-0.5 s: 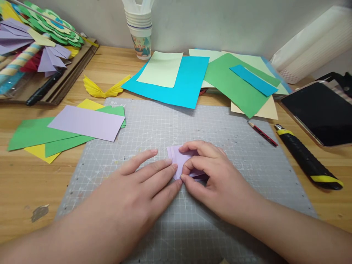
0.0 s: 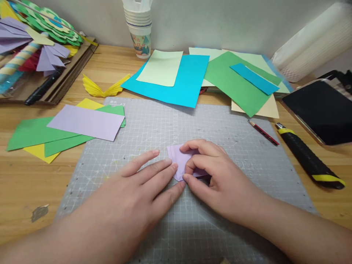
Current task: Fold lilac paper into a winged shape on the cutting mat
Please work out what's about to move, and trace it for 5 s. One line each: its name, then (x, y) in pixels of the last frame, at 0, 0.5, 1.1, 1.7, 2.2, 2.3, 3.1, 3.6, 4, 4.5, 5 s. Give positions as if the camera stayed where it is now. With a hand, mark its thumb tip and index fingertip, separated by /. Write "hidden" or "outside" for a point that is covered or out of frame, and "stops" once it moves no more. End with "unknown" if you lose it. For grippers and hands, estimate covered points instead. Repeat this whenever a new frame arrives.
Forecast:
left hand: (168, 199)/(185, 184) (166, 201)/(185, 184) (161, 195)/(186, 184) (170, 198)/(186, 185) (163, 194)/(182, 186) (165, 195)/(183, 188) (168, 194)/(183, 183) (167, 195)/(182, 186) (171, 194)/(190, 181) stops
right hand: (192, 174)/(190, 181) (191, 173)/(190, 182) (191, 174)/(191, 182) (200, 168)/(200, 177) (202, 166)/(207, 176) (201, 166)/(207, 175) (196, 207)/(185, 180) (221, 194)/(210, 172) (219, 194)/(209, 175) (203, 198)/(191, 177) (216, 199)/(202, 173)

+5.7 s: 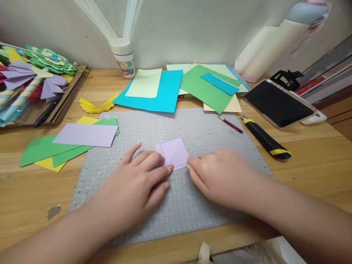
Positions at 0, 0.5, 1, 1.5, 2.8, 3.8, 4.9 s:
folded lilac paper square: (172, 154) (172, 156) (176, 164) (193, 171) (166, 142) (170, 153) (170, 153)
left hand: (167, 181)/(174, 173) (153, 166)/(159, 157) (161, 176)/(165, 173) (167, 166)/(161, 171) (156, 152)/(153, 169) (156, 182)/(167, 171) (154, 184)/(166, 172)
right hand: (193, 167)/(197, 174) (182, 157)/(183, 157) (183, 171)/(188, 172) (204, 127)/(182, 146) (174, 169)/(169, 158) (173, 168)/(173, 174) (172, 164)/(170, 167)

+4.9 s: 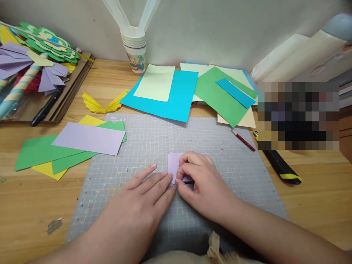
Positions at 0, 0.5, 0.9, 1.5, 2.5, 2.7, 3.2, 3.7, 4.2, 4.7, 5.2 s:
left hand: (164, 203)/(176, 189) (164, 212)/(175, 187) (166, 214)/(178, 189) (166, 213)/(176, 187) (164, 214)/(177, 188) (163, 209)/(177, 186) (162, 212)/(176, 186) (160, 203)/(179, 186) (160, 199)/(180, 184) (161, 201)/(181, 185) (164, 201)/(181, 185)
right hand: (182, 179)/(181, 183) (183, 179)/(182, 184) (183, 178)/(182, 182) (183, 178)/(183, 184) (183, 178)/(184, 183) (183, 178)/(184, 183) (193, 175)/(197, 181) (193, 175)/(195, 181) (190, 175)/(195, 181) (190, 174)/(194, 181) (188, 213)/(181, 183)

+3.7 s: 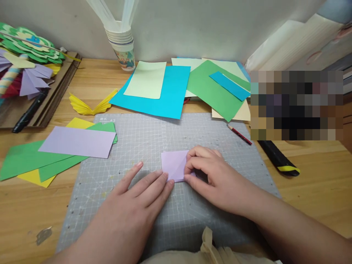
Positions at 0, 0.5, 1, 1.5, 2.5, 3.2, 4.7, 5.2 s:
folded lilac paper square: (177, 166) (177, 166) (176, 166) (178, 165) (178, 165) (177, 166) (168, 173) (163, 178)
left hand: (154, 206)/(173, 187) (154, 201)/(175, 184) (156, 203)/(176, 185) (158, 203)/(176, 185) (160, 202)/(177, 185) (163, 197)/(175, 185) (151, 184)/(156, 196) (165, 194)/(170, 200)
right hand: (188, 174)/(190, 180) (185, 174)/(190, 180) (185, 172)/(190, 180) (184, 213)/(177, 182) (196, 206)/(184, 183) (205, 218)/(188, 180) (196, 174)/(205, 201) (174, 185)/(185, 198)

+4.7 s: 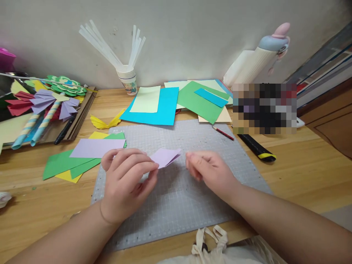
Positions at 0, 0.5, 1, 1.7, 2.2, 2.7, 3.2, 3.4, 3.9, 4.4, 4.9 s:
folded lilac paper square: (164, 158) (162, 166) (157, 165) stops
left hand: (153, 166)/(157, 171) (164, 176)/(168, 181) (162, 176)/(165, 181) (163, 175)/(163, 180) (162, 174)/(161, 178) (161, 174)/(160, 179) (161, 174)/(160, 179) (160, 174)/(160, 180) (161, 173)/(161, 178) (161, 174)/(161, 179) (157, 173)/(150, 181)
right hand: (182, 156)/(192, 176) (172, 172)/(181, 181) (183, 177)/(169, 179) (184, 176)/(170, 180) (185, 176)/(169, 179) (184, 177)/(169, 180) (187, 189)/(168, 179) (188, 190)/(167, 180) (183, 180)/(170, 180) (183, 182)/(168, 181) (183, 182)/(168, 182)

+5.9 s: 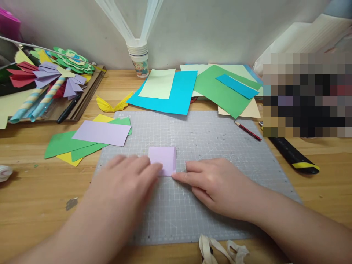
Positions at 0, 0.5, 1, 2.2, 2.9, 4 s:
left hand: (148, 178)/(157, 173) (141, 211)/(167, 181) (126, 212)/(149, 185) (158, 185)/(170, 184) (149, 190)/(170, 181) (152, 192)/(177, 178)
right hand: (192, 183)/(173, 179) (190, 182)/(172, 178) (190, 181)/(173, 179) (190, 177)/(173, 175) (191, 176)/(173, 176) (190, 167)/(175, 175)

